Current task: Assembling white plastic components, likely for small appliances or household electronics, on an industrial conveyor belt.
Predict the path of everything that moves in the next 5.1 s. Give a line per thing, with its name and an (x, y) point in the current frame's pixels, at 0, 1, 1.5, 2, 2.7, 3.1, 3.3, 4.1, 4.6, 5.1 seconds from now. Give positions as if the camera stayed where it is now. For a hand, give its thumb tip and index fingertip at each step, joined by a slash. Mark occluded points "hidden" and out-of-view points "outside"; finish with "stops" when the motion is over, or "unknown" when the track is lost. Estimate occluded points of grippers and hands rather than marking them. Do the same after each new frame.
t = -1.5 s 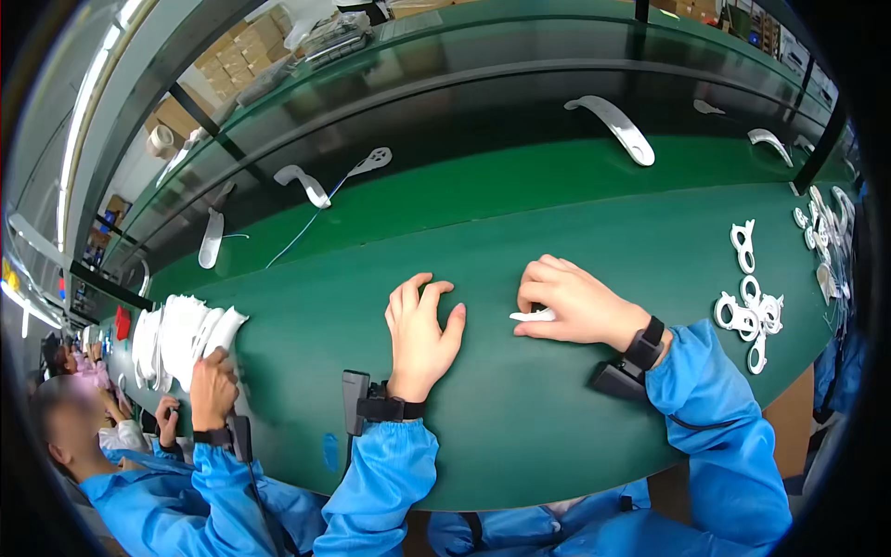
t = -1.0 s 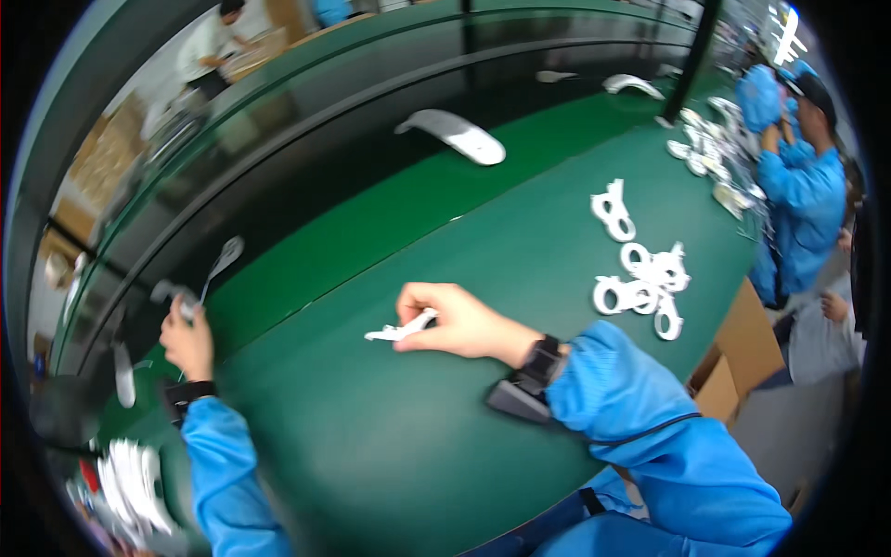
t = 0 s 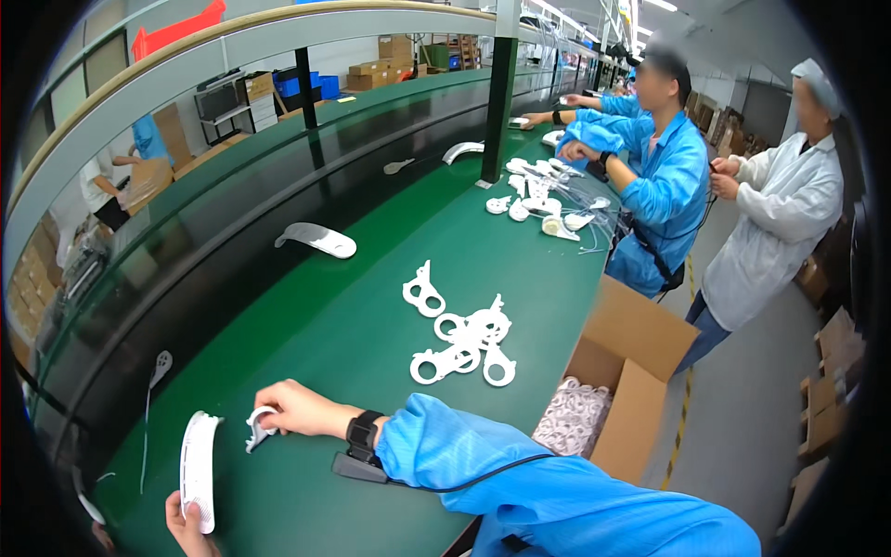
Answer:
white curved plastic shell: (199, 471) (255, 489) (267, 486) (264, 487) (247, 495) (251, 499) (250, 515) (244, 504) (235, 505) (230, 512)
white plastic ring bracket: (259, 426) (255, 464) (261, 469) (260, 467) (288, 456) (283, 463) (287, 497) (272, 413) (274, 482) (276, 491)
left hand: (192, 503)/(184, 489) (259, 487)/(241, 462) (269, 500)/(244, 483) (272, 505)/(243, 482) (276, 502)/(252, 485) (201, 520)/(222, 545) (250, 524)/(285, 547) (235, 501)/(238, 490) (247, 502)/(239, 493) (277, 510)/(266, 510)
right hand: (264, 425)/(262, 420) (261, 460)/(264, 455) (264, 464)/(262, 459) (264, 465)/(261, 459) (290, 458)/(288, 451) (281, 468)/(282, 462) (293, 505)/(295, 496) (275, 409)/(277, 407) (278, 482)/(284, 474) (280, 488)/(279, 478)

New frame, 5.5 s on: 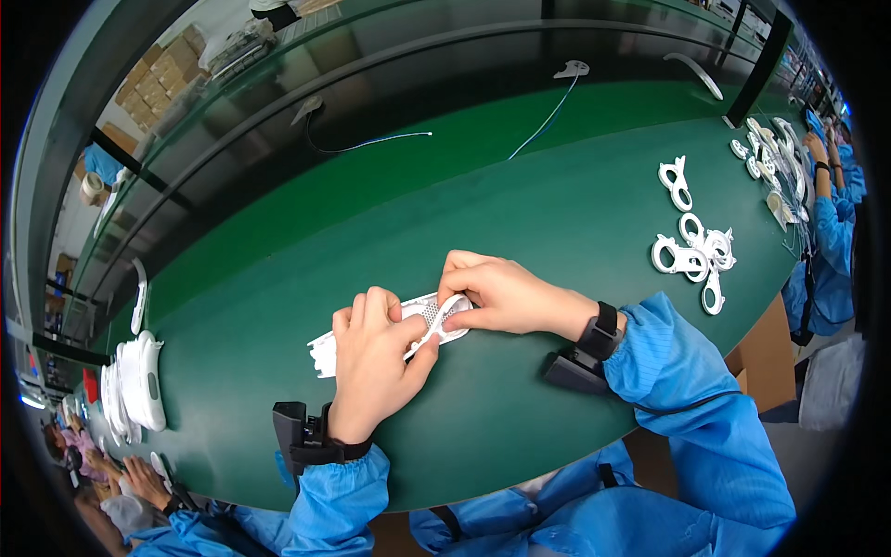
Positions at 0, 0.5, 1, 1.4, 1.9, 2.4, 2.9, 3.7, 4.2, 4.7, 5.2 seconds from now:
white curved plastic shell: (391, 334) (396, 333) (385, 333) (371, 329) (435, 116) (676, 61) stops
white plastic ring bracket: (439, 320) (445, 315) (422, 321) (420, 318) hidden hidden hidden hidden hidden hidden hidden
white curved plastic shell: (139, 295) (139, 295) (139, 295) (139, 295) (139, 295) (139, 295) (139, 295) (192, 242) (291, 231) (416, 337) (291, 331)
white plastic ring bracket: (674, 256) (674, 256) (674, 256) (674, 256) (674, 256) (673, 256) (624, 242) (437, 244) (443, 220) (425, 232) (401, 341)
left hand: (432, 343)/(414, 343) (433, 338)/(419, 333) (415, 335)/(396, 320) (413, 331)/(393, 297) (337, 300)/(326, 287) (355, 299)/(339, 272) (366, 302)/(347, 275) (205, 257)/(185, 246) (263, 234)/(259, 238) (368, 312)/(363, 313) (303, 314)/(313, 314)
right hand: (448, 325)/(449, 307) (456, 328)/(445, 297) (430, 324)/(435, 305) (427, 317)/(438, 302) (451, 140)/(456, 135) (666, 256)/(668, 225) (626, 261)/(627, 230) (433, 229)/(448, 238) (441, 203)/(439, 211) (437, 233)/(447, 234) (403, 312)/(404, 340)

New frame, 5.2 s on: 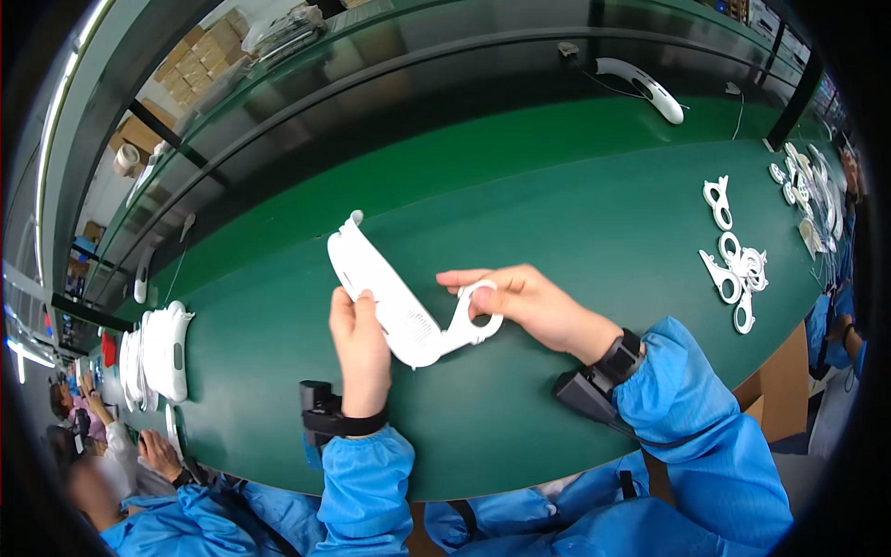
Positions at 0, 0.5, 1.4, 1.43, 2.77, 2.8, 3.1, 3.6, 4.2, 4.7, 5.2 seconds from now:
white curved plastic shell: (381, 292) (394, 284) (352, 320) (354, 320) (228, 340) (234, 339) (241, 335) (206, 326) (206, 348) stops
white plastic ring bracket: (465, 320) (450, 331) (475, 276) (475, 277) (473, 291) (473, 289) (475, 287) (475, 285) (465, 291) (515, 208) (504, 271)
white curved plastic shell: hidden hidden (205, 227) (205, 227) (205, 227) (205, 227) (205, 227) (205, 227) (312, 126) (470, 289) (465, 296)
left hand: (363, 288)/(372, 288) (380, 294)/(388, 283) (340, 345)/(326, 320) (342, 347)/(326, 320) (235, 376)/(224, 358) (237, 378)/(225, 362) (249, 375)/(228, 360) (206, 350)/(182, 343) (276, 212)/(276, 208) (436, 310)/(418, 303) (446, 322)/(423, 304)
right hand: (471, 293)/(466, 321) (463, 310)/(462, 323) (486, 247)/(486, 275) (485, 248)/(486, 277) (481, 265)/(488, 288) (479, 267)/(486, 289) (480, 264)/(483, 287) (479, 264)/(482, 287) (467, 270)/(475, 297) (531, 198)/(526, 207) (513, 265)/(516, 266)

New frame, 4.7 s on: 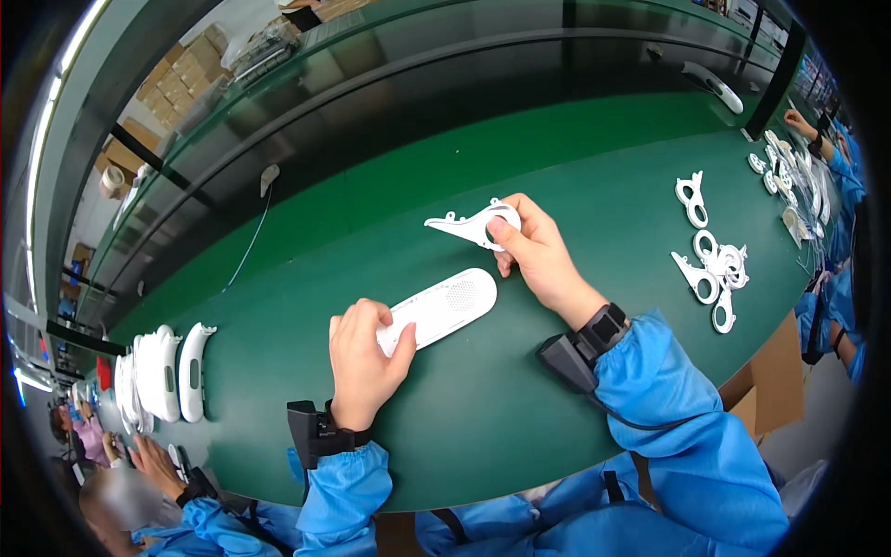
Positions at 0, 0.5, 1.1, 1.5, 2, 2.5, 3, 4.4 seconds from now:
white plastic ring bracket: (476, 227) (471, 288) (461, 299) (465, 305) (472, 300) (474, 301) (469, 303) (469, 306)
left hand: (407, 329)/(388, 324) (418, 340)/(393, 325) (457, 318)/(442, 304) (457, 322)/(442, 318) (463, 322)/(446, 328) (466, 319)/(449, 329) (457, 320)/(446, 307) (457, 329)/(437, 304)
right hand: (493, 216)/(489, 224) (480, 282)/(484, 282) (469, 305)/(480, 294) (474, 303)/(485, 292) (480, 312)/(480, 283) (481, 309)/(481, 285) (486, 312)/(472, 279) (484, 315)/(461, 287)

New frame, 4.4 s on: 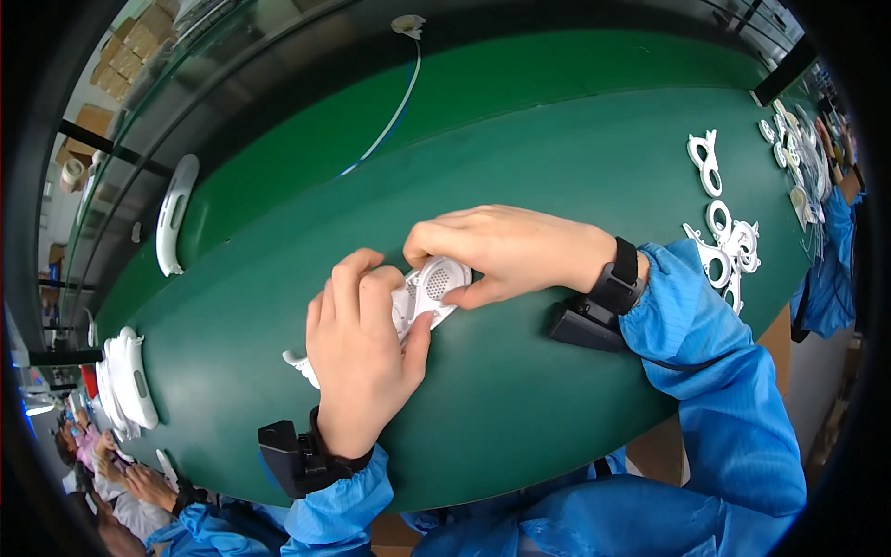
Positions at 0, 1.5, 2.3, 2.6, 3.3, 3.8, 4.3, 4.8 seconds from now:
white plastic ring bracket: (434, 288) (443, 282) (428, 291) (432, 307) hidden hidden hidden hidden
white curved plastic shell: (383, 320) (420, 339) (435, 353) (412, 380) (517, 92) (718, 42) stops
white curved plastic shell: (174, 213) (174, 213) (174, 213) (174, 213) (174, 213) (264, 94) (401, 303) (389, 368)
white plastic ring bracket: (707, 259) (707, 259) (707, 259) (707, 259) hidden hidden (708, 255) (555, 280)
left hand: (421, 315)/(393, 290) (423, 315)/(405, 332) (416, 310)/(390, 285) (426, 321)/(412, 299) (296, 164)/(258, 165) (276, 166)/(273, 162) (347, 346)/(321, 351) (338, 375)/(300, 370)
right hand: (454, 295)/(423, 264) (453, 294)/(462, 271) (444, 299)/(421, 269) (434, 305)/(441, 287) (557, 121)/(555, 122) (579, 107)/(578, 83) (692, 253)/(707, 234) (535, 281)/(541, 267)

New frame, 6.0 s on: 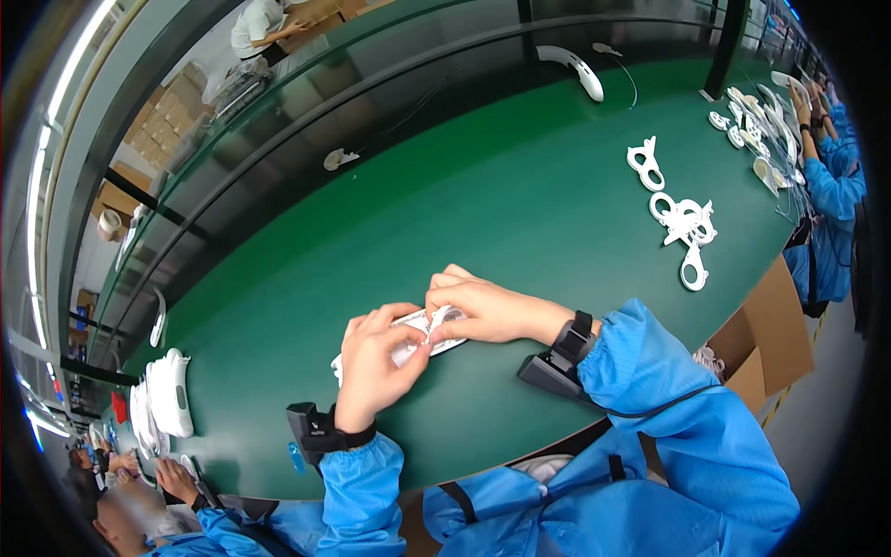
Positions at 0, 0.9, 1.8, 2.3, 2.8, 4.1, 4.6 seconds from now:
white curved plastic shell: (398, 344) (398, 329) (395, 337) (377, 162) (393, 118) stops
white plastic ring bracket: (649, 171) (649, 171) (649, 171) (649, 171) (649, 171) (422, 249) (438, 251)
white curved plastic shell: (157, 319) (157, 319) (157, 319) (157, 319) (157, 319) (200, 265) (206, 263)
left hand: (425, 348)/(421, 341) (435, 357)/(420, 362) (430, 347)/(420, 326) (346, 313)/(328, 297) (359, 326)/(348, 302) (212, 298)/(193, 285) (223, 288)/(208, 294)
right hand: (435, 338)/(442, 321) (458, 346)/(447, 330) (440, 328)/(446, 320) (439, 171)/(442, 162) (557, 149)/(552, 135) (431, 250)/(450, 246) (446, 249)/(459, 251)

